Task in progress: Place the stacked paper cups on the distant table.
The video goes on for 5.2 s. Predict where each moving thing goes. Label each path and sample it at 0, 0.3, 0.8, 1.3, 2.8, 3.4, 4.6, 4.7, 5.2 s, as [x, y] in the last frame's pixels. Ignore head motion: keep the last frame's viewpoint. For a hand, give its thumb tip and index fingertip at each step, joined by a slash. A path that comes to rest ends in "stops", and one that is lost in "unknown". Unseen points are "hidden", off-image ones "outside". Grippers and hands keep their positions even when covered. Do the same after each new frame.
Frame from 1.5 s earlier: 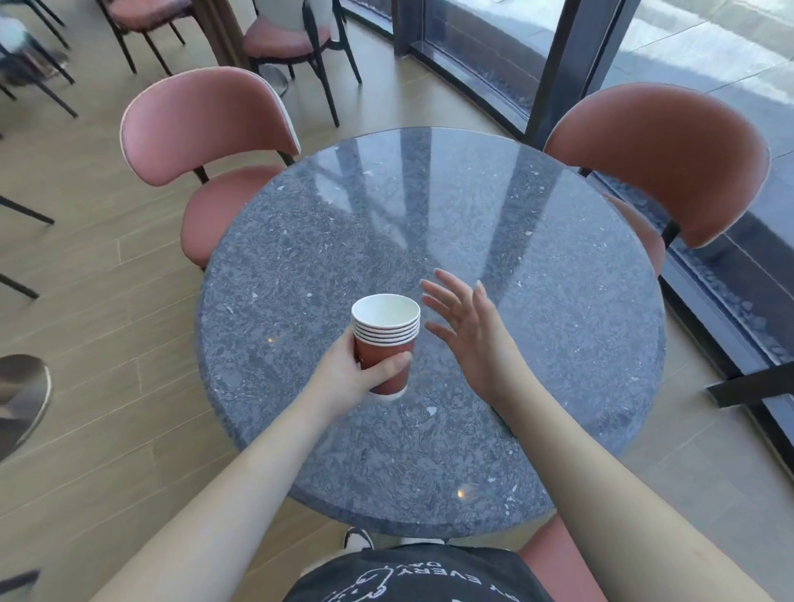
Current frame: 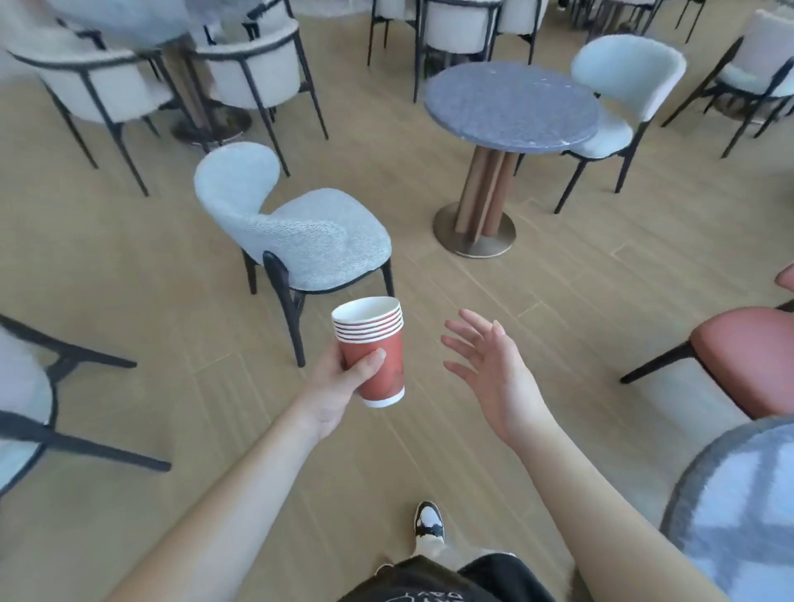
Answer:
stack of red paper cups: [371, 350] [321, 316] [173, 333] outside outside outside outside outside outside
left hand: [395, 359]/[383, 337] [338, 324]/[321, 305] [187, 325]/[159, 315] outside outside outside outside outside outside
right hand: [488, 324]/[456, 313] [417, 269]/[386, 267] [239, 252]/[210, 263] [62, 222]/[45, 238] outside outside outside outside outside

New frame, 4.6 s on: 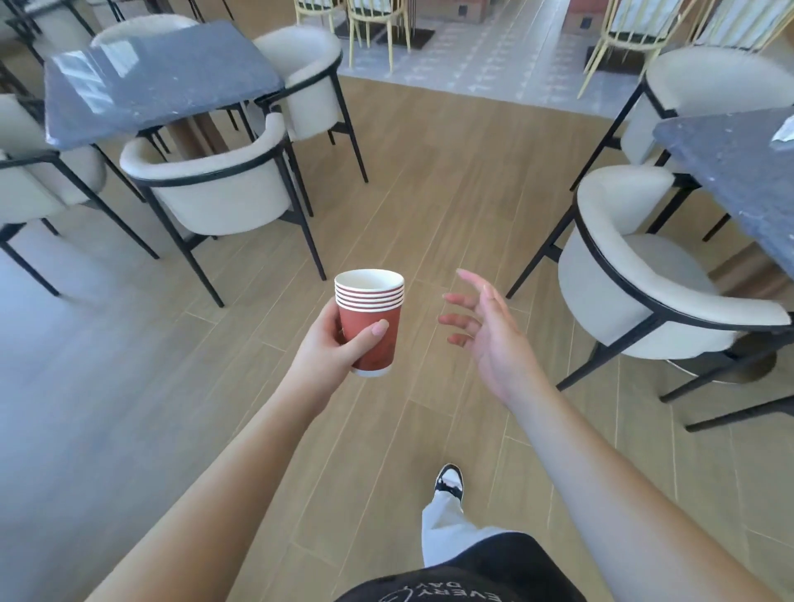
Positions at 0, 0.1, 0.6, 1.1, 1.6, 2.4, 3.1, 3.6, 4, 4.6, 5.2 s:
stack of red paper cups: [370, 321] [384, 280] [406, 172] [386, 99] [413, 51] outside outside outside outside outside outside
left hand: [386, 323]/[372, 295] [401, 275]/[386, 258] [420, 164]/[404, 162] [394, 90]/[386, 92] [420, 41]/[411, 48] outside outside outside outside outside outside
right hand: [479, 287]/[455, 274] [498, 245]/[477, 233] [493, 144]/[475, 137] [441, 71]/[428, 71] [460, 40]/[449, 39] outside outside outside outside outside outside

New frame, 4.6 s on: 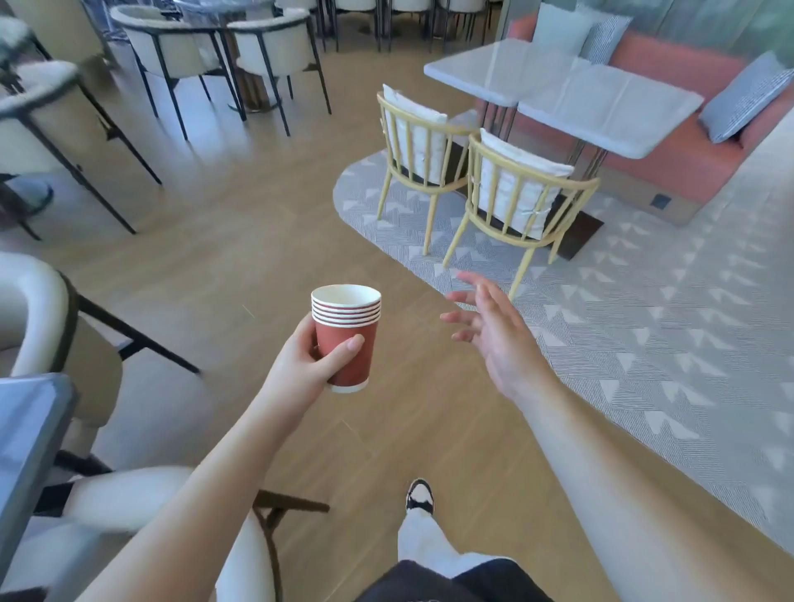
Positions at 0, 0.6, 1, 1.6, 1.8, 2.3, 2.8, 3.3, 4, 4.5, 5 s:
stack of red paper cups: [346, 336] [333, 171] [278, 116] [297, 66] [306, 45] [294, 28] [289, 5] outside outside outside outside
left hand: [359, 338]/[349, 310] [343, 164]/[332, 163] [285, 111]/[278, 112] [303, 60]/[298, 65] [312, 39]/[306, 46] [298, 22]/[294, 28] [291, 0]/[291, 5] outside outside outside outside
right hand: [473, 282]/[451, 277] [411, 139]/[395, 137] [342, 97]/[331, 101] [344, 52]/[335, 54] [348, 28]/[342, 35] [328, 12]/[324, 19] outside outside outside outside outside

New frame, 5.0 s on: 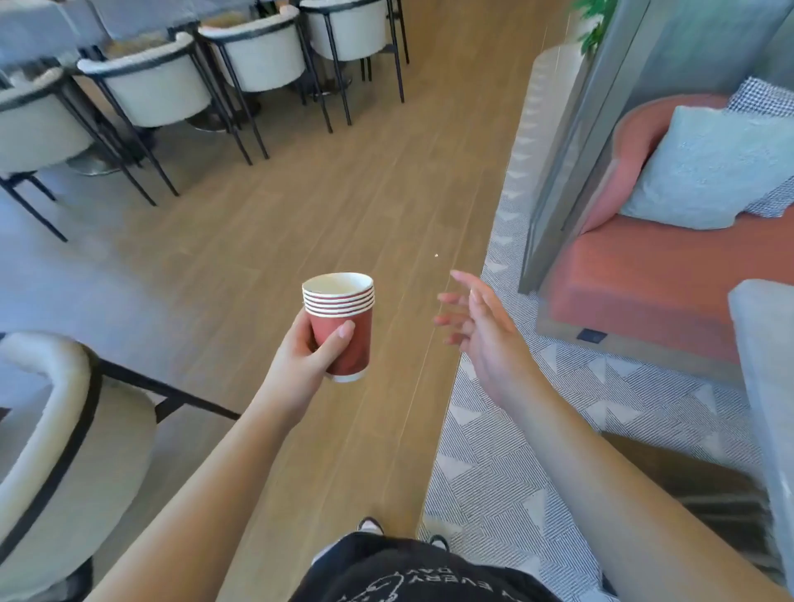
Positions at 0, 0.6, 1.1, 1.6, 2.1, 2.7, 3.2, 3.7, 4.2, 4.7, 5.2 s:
stack of red paper cups: [340, 325] [357, 144] [401, 81] [423, 20] outside outside outside outside outside outside outside
left hand: [350, 323]/[344, 301] [362, 142]/[361, 135] [406, 75]/[404, 77] [429, 15]/[424, 18] outside outside outside outside outside outside outside
right hand: [466, 289]/[446, 275] [429, 133]/[420, 135] [462, 69]/[454, 71] [486, 11]/[479, 13] outside outside outside outside outside outside outside

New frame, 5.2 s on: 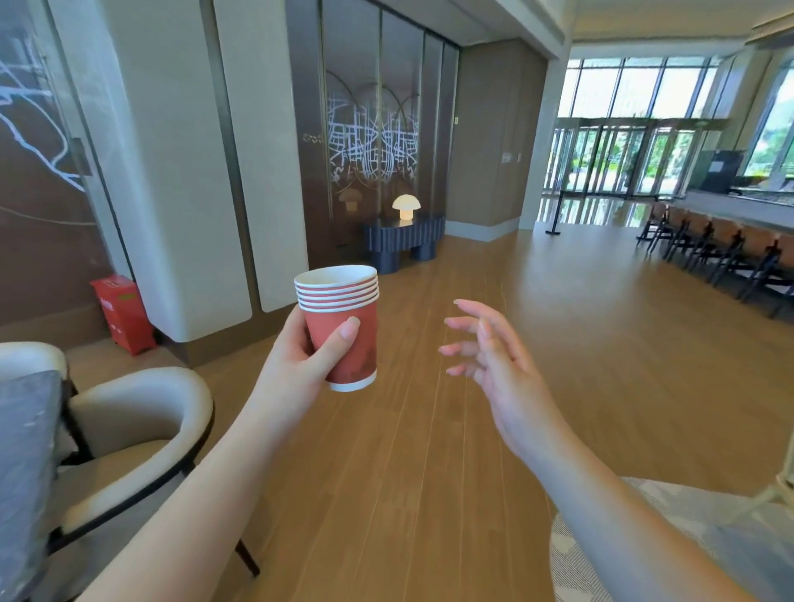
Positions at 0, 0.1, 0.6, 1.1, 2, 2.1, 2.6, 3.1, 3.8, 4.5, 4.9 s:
stack of red paper cups: [341, 326] [348, 303] [429, 248] [409, 226] [417, 206] [418, 202] [405, 197] [405, 189] [413, 182] stops
left hand: [354, 323]/[335, 291] [362, 297]/[345, 277] [441, 243]/[422, 235] [416, 224]/[405, 217] [422, 204]/[414, 201] [423, 199]/[414, 198] [408, 195]/[401, 193] [408, 187]/[403, 185] [416, 180]/[411, 177] [411, 178]/[407, 176] [417, 175]/[412, 173]
right hand: [476, 318]/[453, 302] [474, 302]/[454, 289] [482, 237]/[470, 229] [438, 221]/[438, 211] [436, 203]/[438, 196] [436, 200]/[437, 194] [421, 197]/[422, 191] [420, 188]/[421, 183] [426, 180]/[427, 176] stops

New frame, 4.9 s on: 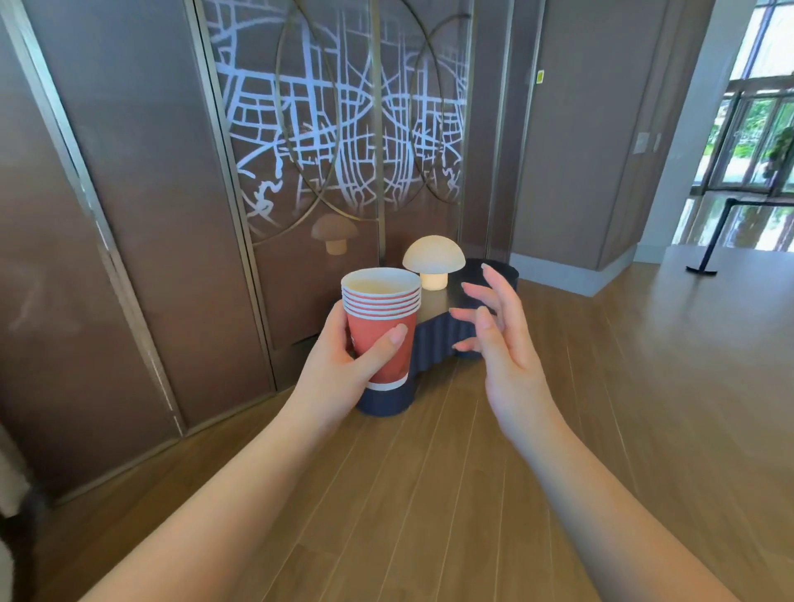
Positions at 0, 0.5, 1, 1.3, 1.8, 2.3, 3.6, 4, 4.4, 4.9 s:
stack of red paper cups: [382, 328] [382, 255] [373, 225] [383, 220] [388, 214] [371, 220] [375, 296] stops
left hand: [406, 324]/[375, 289] [393, 260]/[377, 240] [383, 229]/[371, 217] [390, 223]/[380, 215] [395, 220]/[383, 212] [377, 234]/[368, 221] [379, 311]/[368, 304] [377, 317]/[365, 311] [373, 319]/[359, 316] [363, 295]/[357, 294]
right hand: [476, 308]/[482, 267] [424, 252]/[428, 234] [400, 220]/[403, 207] [405, 213]/[407, 205] [407, 205]/[408, 199] [383, 218]/[385, 213] [389, 289]/[390, 289] [391, 292]/[391, 292] [390, 291]/[390, 291] [389, 281]/[386, 281]

